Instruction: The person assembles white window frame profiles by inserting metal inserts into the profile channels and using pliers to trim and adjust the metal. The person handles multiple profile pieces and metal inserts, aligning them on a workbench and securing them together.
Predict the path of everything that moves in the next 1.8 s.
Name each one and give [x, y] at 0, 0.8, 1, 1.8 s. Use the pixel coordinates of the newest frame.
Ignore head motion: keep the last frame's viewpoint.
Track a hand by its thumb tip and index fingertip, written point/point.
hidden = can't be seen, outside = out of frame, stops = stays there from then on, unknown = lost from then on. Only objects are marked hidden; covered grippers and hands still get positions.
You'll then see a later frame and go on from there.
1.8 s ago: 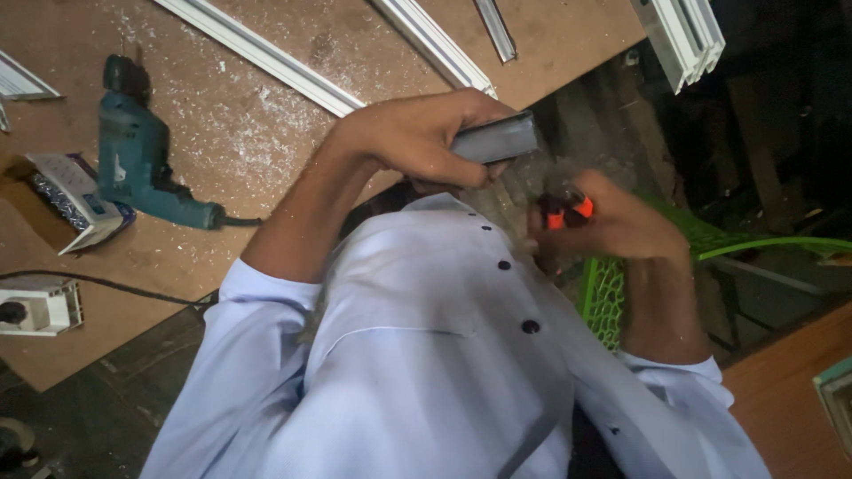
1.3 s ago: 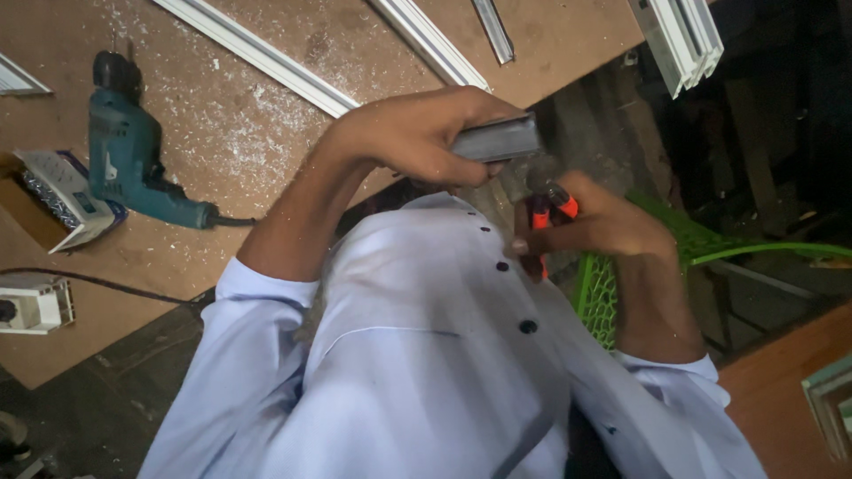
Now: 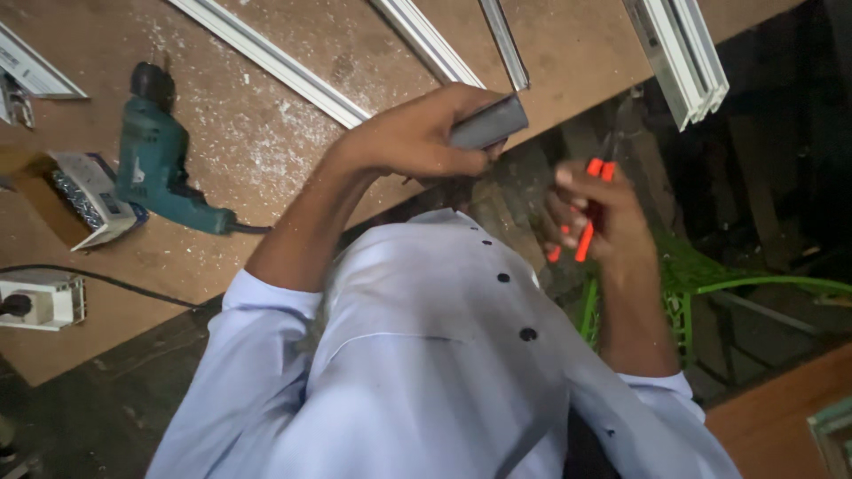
red-handled cutting pliers: [594, 186] [575, 57] [577, 44] [600, 38]
short gray metal insert: [487, 124] [353, 129] [392, 118] [491, 101]
left hand: [485, 165]/[496, 146] [383, 123]/[369, 122] [394, 85]/[401, 101] [483, 67]/[503, 90]
right hand: [570, 174]/[589, 204] [558, 38]/[570, 36] [577, 45]/[634, 3] [501, 140]/[511, 116]

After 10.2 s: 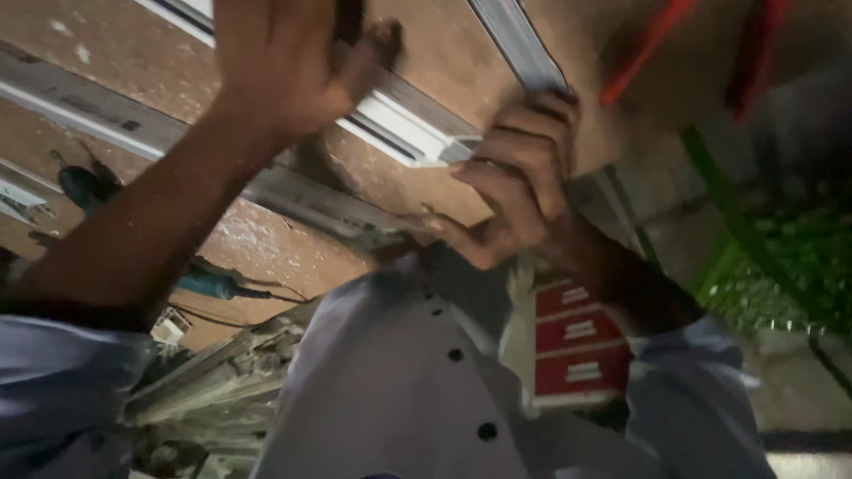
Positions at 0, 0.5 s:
white window profile with slot: [373, 113] [304, 64]
left hand: [368, 54]/outside [357, 32]/[338, 5]
right hand: [427, 210]/[455, 154] [336, 116]/[340, 30]

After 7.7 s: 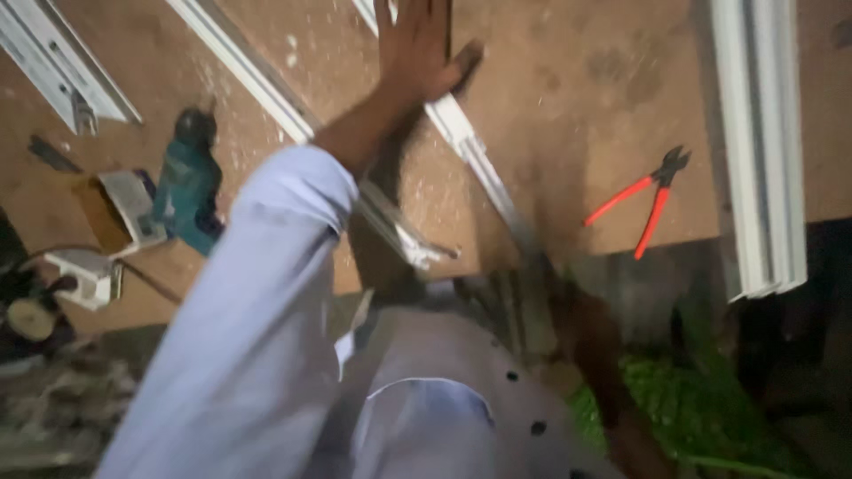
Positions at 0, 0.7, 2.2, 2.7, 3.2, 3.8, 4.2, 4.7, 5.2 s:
long gray metal insert: [513, 220] [470, 237] [465, 155] [417, 175] [300, 98] [398, 148] [451, 162] hidden hidden
white window profile with slot: [426, 82] [384, 95] hidden outside [63, 95] [87, 159] outside hidden hidden
left hand: [475, 50]/outside [374, 33]/[296, 4] unknown
right hand: [553, 319]/[564, 306] [505, 320]/[510, 320] [494, 239]/[512, 236] [475, 266]/[501, 265] [421, 161]/[428, 157] [460, 164]/[474, 168] [469, 165]/[489, 172] [377, 211]/outside [390, 123]/[437, 50]

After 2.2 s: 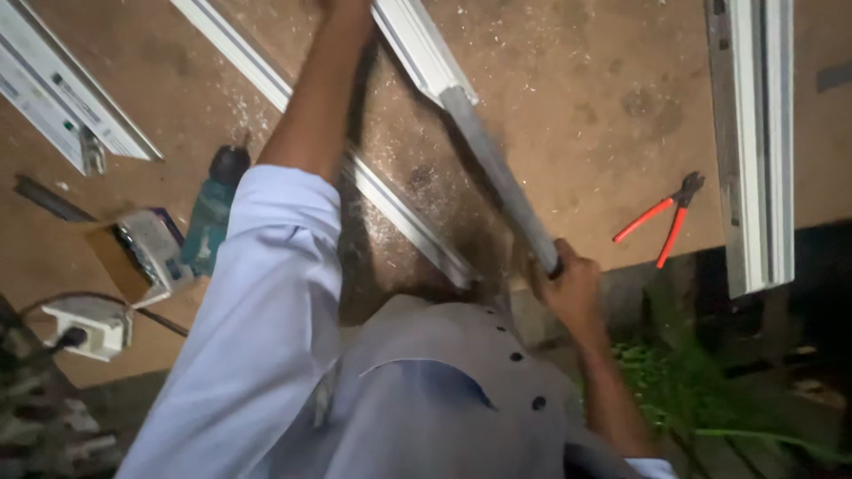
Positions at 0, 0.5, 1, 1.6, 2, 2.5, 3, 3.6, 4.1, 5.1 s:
long gray metal insert: [501, 180] [480, 209] [382, 144] [453, 180] [498, 191] hidden hidden hidden hidden hidden
white window profile with slot: hidden [281, 13] [312, 206] [354, 271] [316, 347] hidden hidden outside outside outside
right hand: [534, 258]/[549, 255] [534, 290]/[559, 287] [481, 195]/[487, 191] [507, 193]/[521, 197] [515, 193]/[534, 199] [548, 278]/[695, 94] [520, 185]/[593, 130] [520, 195]/[579, 153] [517, 185]/[576, 145] [520, 179]/[575, 133]

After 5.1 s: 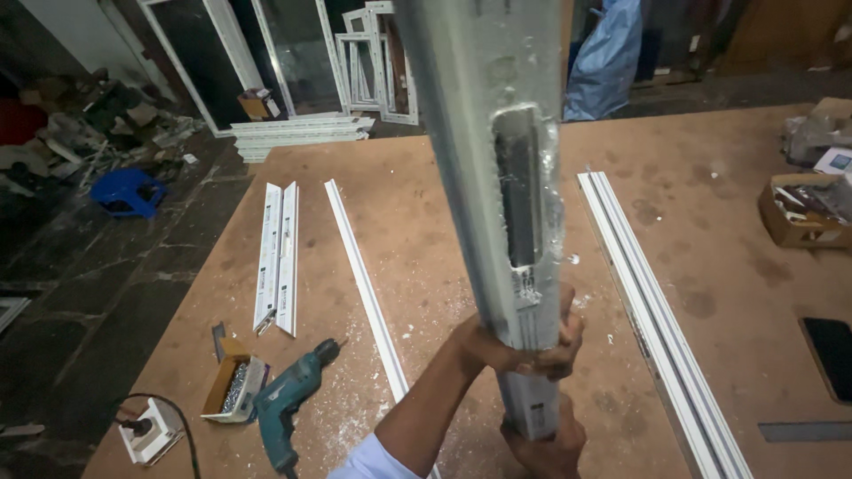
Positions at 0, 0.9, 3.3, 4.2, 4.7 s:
white window profile with slot: [503, 213] [524, 218] [445, 319] [408, 242] [433, 246]
left hand: [532, 373]/[554, 333] [560, 378]/[589, 333] [375, 244]/[389, 202] [480, 288]/[465, 258] [492, 276]/[484, 256]
right hand: [505, 419]/[543, 391] [513, 420]/[548, 399] outside outside outside/[689, 478]

